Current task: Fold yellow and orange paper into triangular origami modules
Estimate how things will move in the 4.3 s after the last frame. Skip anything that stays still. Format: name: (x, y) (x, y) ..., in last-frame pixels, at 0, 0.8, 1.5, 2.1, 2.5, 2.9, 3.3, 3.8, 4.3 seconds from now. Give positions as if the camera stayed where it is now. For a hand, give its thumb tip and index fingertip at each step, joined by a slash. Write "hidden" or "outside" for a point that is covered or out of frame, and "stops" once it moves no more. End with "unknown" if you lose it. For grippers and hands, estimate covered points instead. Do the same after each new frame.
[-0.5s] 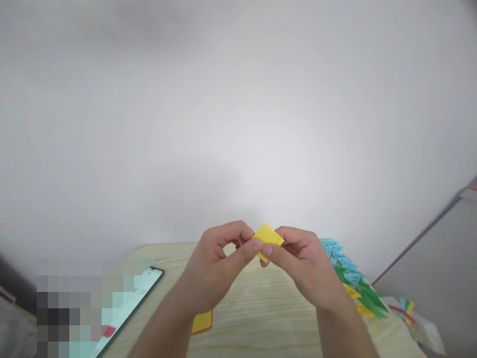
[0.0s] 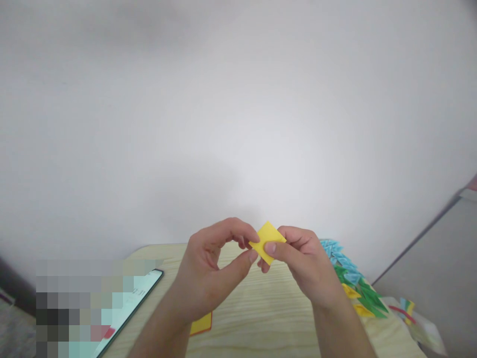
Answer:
yellow folded origami module: (268, 242) (262, 240) (262, 242) (257, 239) (258, 240) (266, 242) (266, 242) (271, 240) (273, 237)
left hand: (256, 251)/(259, 244) (251, 249)/(247, 245) (258, 254)/(257, 244) (249, 243)/(242, 238) (249, 240)/(241, 228) (257, 242)/(255, 234) (255, 242)/(253, 250) (257, 241)/(256, 254) (254, 238)/(258, 228)
right hand: (265, 245)/(264, 261) (273, 247)/(270, 220) (266, 251)/(265, 240) (270, 242)/(273, 239) (270, 238)/(279, 237) (265, 242)/(266, 245) (265, 242)/(265, 243) (267, 242)/(268, 249) (271, 238)/(273, 244)

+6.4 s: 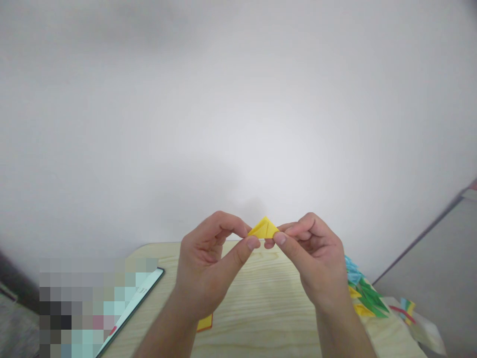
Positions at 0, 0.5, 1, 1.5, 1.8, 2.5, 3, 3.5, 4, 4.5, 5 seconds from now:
yellow folded origami module: (265, 230) (265, 229) (265, 228) (270, 228) (274, 234) (276, 231) (273, 244) (263, 241) (269, 243) (277, 246) (267, 238)
left hand: (258, 239)/(248, 240) (256, 236)/(246, 227) (253, 237)/(247, 229) (252, 235)/(252, 239) (262, 241)/(262, 248) (260, 237)/(260, 246) (265, 236)/(263, 249) (257, 228)/(255, 240) (263, 232)/(259, 245) (273, 250)/(278, 233) (263, 236)/(269, 237)
right hand: (277, 233)/(288, 240) (277, 232)/(290, 237) (274, 236)/(276, 237) (277, 233)/(278, 238) (275, 234)/(274, 236) (272, 238)/(269, 244) (262, 249)/(264, 262) (268, 246)/(263, 251) (271, 242)/(272, 225) (275, 243)/(274, 248) (271, 244)/(266, 239)

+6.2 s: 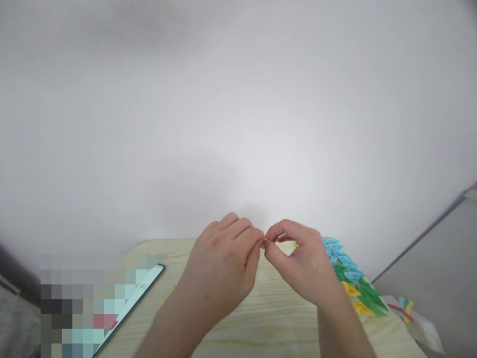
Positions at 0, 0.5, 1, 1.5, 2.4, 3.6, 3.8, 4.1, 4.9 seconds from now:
yellow folded origami module: (265, 240) (266, 240) (265, 242) (261, 237) (260, 227) (265, 237) (266, 233) (267, 226) (275, 219)
left hand: (258, 243)/(264, 249) (263, 242)/(267, 251) (255, 238)/(263, 245) (258, 239)/(267, 238) (248, 224)/(253, 221) (260, 233)/(268, 232) (263, 233)/(270, 229) (261, 233)/(267, 233) (265, 234)/(276, 219)
right hand: (271, 244)/(268, 247) (271, 244)/(268, 248) (272, 239)/(270, 242) (270, 242)/(265, 241) (273, 235)/(280, 234) (267, 227)/(269, 235) (270, 225)/(272, 236) (268, 229)/(268, 238) (269, 226)/(270, 241)

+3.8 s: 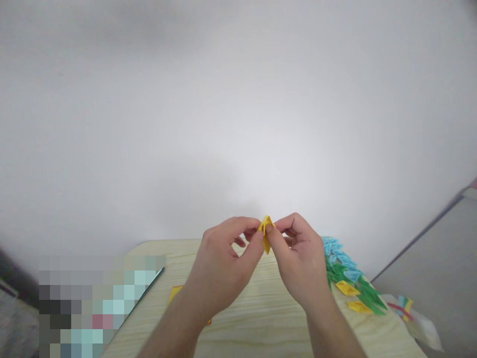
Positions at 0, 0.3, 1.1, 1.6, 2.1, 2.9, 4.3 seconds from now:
yellow folded origami module: (266, 233) (267, 225) (275, 218) (261, 223) (269, 229) (264, 233) (263, 241)
left hand: (263, 233)/(269, 229) (261, 233)/(267, 232) (265, 233)/(275, 219) (261, 227)/(258, 220) (260, 231)/(259, 229) (259, 234)/(260, 235) (257, 238)/(250, 255)
right hand: (269, 225)/(272, 235) (268, 228)/(268, 238) (269, 225)/(269, 240) (264, 232)/(262, 221) (267, 232)/(263, 225) (266, 235)/(263, 233) (270, 233)/(271, 246)

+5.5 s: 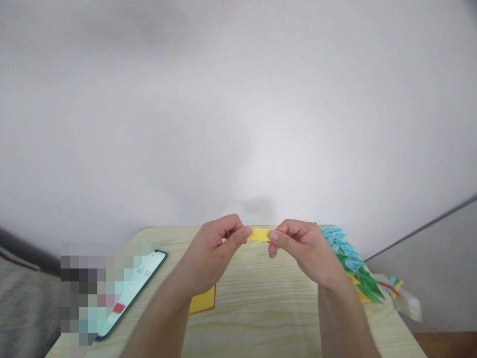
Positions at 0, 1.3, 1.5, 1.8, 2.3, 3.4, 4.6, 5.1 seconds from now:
yellow folded origami module: (259, 235) (259, 335) (256, 340) (258, 344) (259, 340) (260, 333) hidden hidden
left hand: (251, 229)/(239, 246) (248, 352)/outside (247, 344)/(247, 348) unknown
right hand: (270, 233)/(270, 247) (281, 345)/outside outside/(278, 341) (279, 356)/(272, 357) (266, 347)/(270, 340) (254, 343)/(256, 327) unknown

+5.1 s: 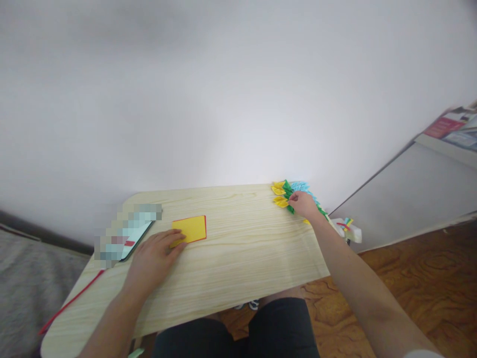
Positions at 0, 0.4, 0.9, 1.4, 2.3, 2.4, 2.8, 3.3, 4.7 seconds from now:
yellow paper sheet: (190, 229) (188, 230) (196, 218) (190, 219) (154, 221) (154, 216) (167, 198) (233, 156) (238, 175)
yellow paper sheet: hidden hidden (205, 234) (209, 241) (188, 232) (185, 231) (176, 222) stops
left hand: (184, 243)/(184, 238) (182, 242)/(185, 240) (177, 228)/(178, 222) (173, 229)/(174, 224) (131, 233)/(135, 232) (132, 229)/(136, 228) (152, 211)/(153, 206) (208, 172)/(213, 163) (223, 164)/(216, 157)

